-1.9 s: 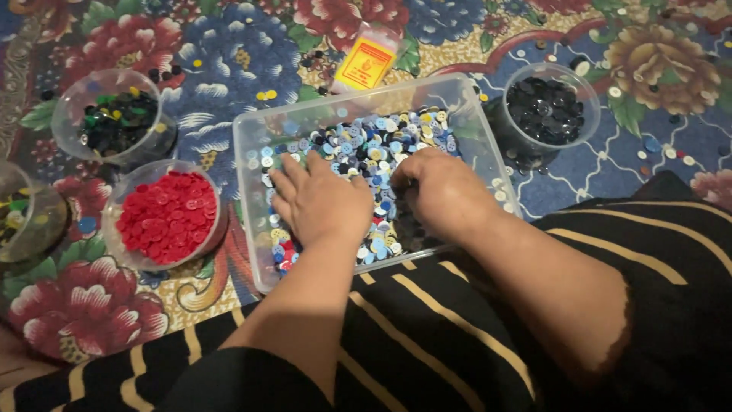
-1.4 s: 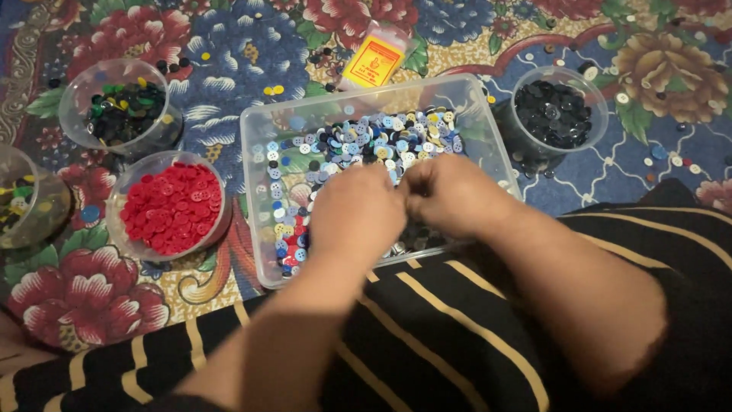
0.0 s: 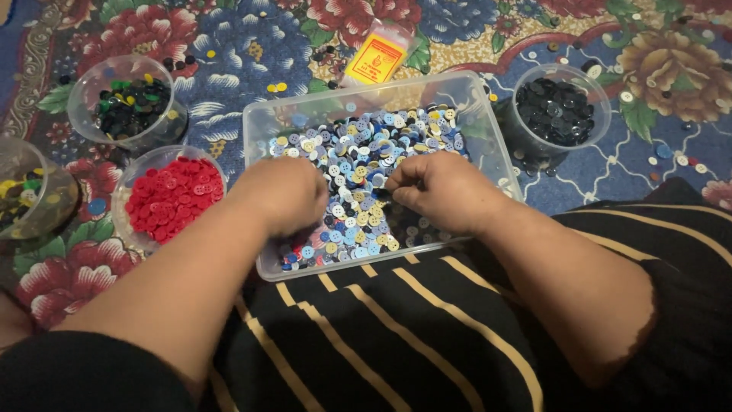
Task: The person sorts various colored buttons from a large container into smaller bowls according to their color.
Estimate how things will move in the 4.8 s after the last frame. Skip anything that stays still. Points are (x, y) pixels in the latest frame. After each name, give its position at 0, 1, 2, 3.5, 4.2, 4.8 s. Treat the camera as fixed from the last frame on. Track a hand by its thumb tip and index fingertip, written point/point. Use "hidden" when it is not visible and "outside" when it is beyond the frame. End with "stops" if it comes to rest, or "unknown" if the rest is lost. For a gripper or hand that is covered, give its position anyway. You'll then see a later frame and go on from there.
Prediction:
left hand: (309, 208)/(312, 209) (179, 193)/(178, 186) (318, 160)/(315, 154) (324, 181)/(334, 177) (167, 184)/(166, 194) (275, 212)/(283, 213)
right hand: (399, 195)/(391, 196) (305, 262)/(294, 257) (329, 169)/(323, 157) (329, 154)/(303, 152) (315, 221)/(306, 217) (335, 228)/(304, 186)

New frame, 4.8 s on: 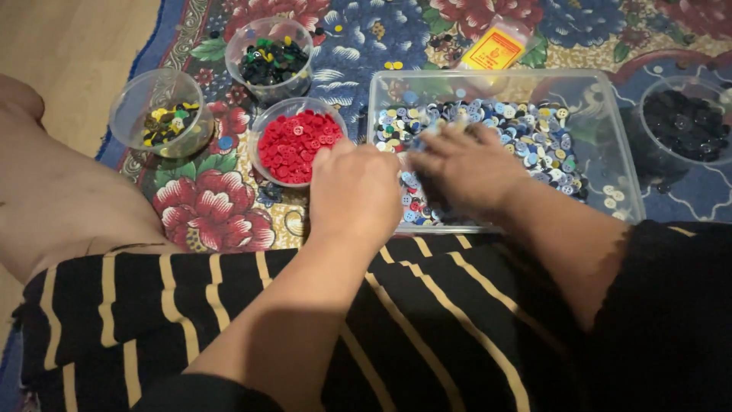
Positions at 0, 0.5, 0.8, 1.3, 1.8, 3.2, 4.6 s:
red button: hidden hidden hidden hidden (424, 137) (399, 148) hidden
left hand: (386, 173)/(389, 177) (387, 191)/(385, 201) (386, 190)/(387, 199) (388, 186)/(390, 194) (390, 182)/(400, 185) (399, 158)/(397, 152) (415, 174)/(412, 174)
right hand: (430, 200)/(407, 158) (412, 154)/(405, 147) (405, 162)/(395, 155) (408, 170)/(411, 170) (433, 148)/(433, 134) (405, 145)/(409, 155) (425, 165)/(433, 167)

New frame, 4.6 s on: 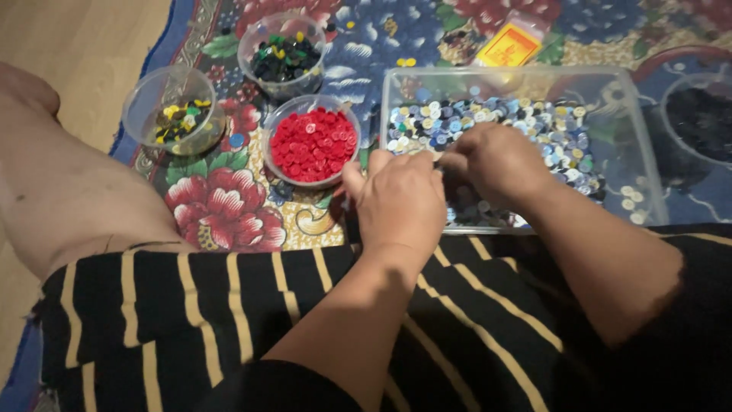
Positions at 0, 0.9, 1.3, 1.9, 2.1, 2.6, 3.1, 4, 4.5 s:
left hand: (436, 170)/(432, 170) (334, 130)/(342, 129) (377, 160)/(384, 154) (409, 185)/(421, 192) (409, 184)/(420, 192) (418, 163)/(420, 157) (340, 122)/(350, 118) (464, 144)/(460, 158) (449, 185)/(447, 189)
right hand: (445, 161)/(452, 164) (399, 204)/(404, 225) (492, 142)/(479, 129) (417, 156)/(410, 147) (419, 160)/(419, 155) (425, 168)/(429, 175) (513, 154)/(513, 145) (479, 139)/(474, 147) (504, 149)/(503, 143)

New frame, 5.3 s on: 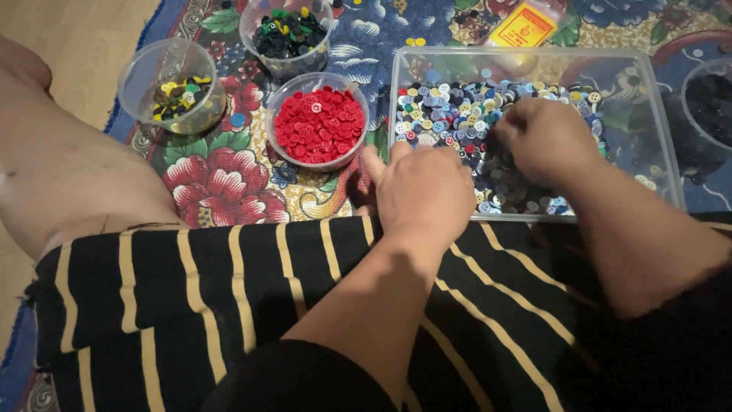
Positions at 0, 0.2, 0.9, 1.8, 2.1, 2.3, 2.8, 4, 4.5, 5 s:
red button: hidden hidden hidden hidden hidden hidden hidden hidden (455, 113) (457, 128)
left hand: (457, 164)/(448, 176) (456, 151)/(454, 155) (369, 121)/(360, 114) (398, 113)/(400, 115) (363, 115)/(364, 117) (361, 122)/(356, 126) (420, 118)/(414, 130) (364, 110)/(361, 118) (431, 132)/(434, 132) (437, 137)/(436, 141)
right hand: (506, 131)/(509, 132) (476, 130)/(476, 136) (492, 144)/(490, 138) (497, 133)/(494, 125) (470, 150)/(470, 143) (471, 133)/(468, 133) (448, 130)/(444, 135) (474, 118)/(470, 105) (462, 121)/(461, 126) (465, 134)/(459, 134)

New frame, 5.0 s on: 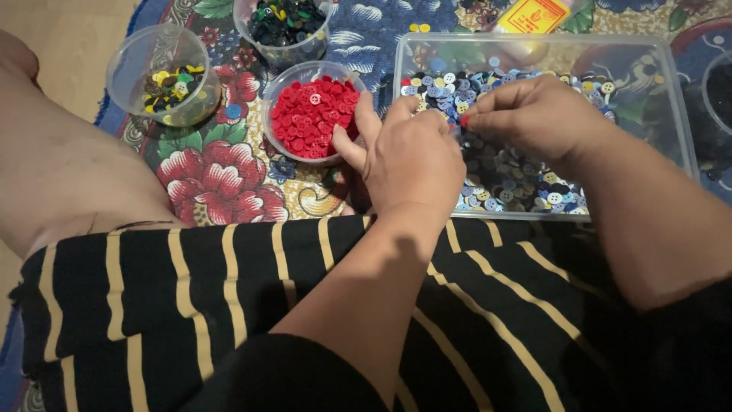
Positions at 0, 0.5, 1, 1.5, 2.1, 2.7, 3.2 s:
left hand: (444, 130)/(443, 134) (385, 104)/(393, 113) (438, 146)/(443, 146) (441, 149)/(440, 150) (360, 116)/(365, 120) (399, 117)/(407, 128) (403, 128)/(411, 135)
right hand: (473, 126)/(466, 126) (513, 104)/(487, 102) (485, 144)/(483, 133) (471, 141)/(471, 144) (465, 124)/(460, 123) (452, 112)/(444, 112) (440, 124)/(437, 126)

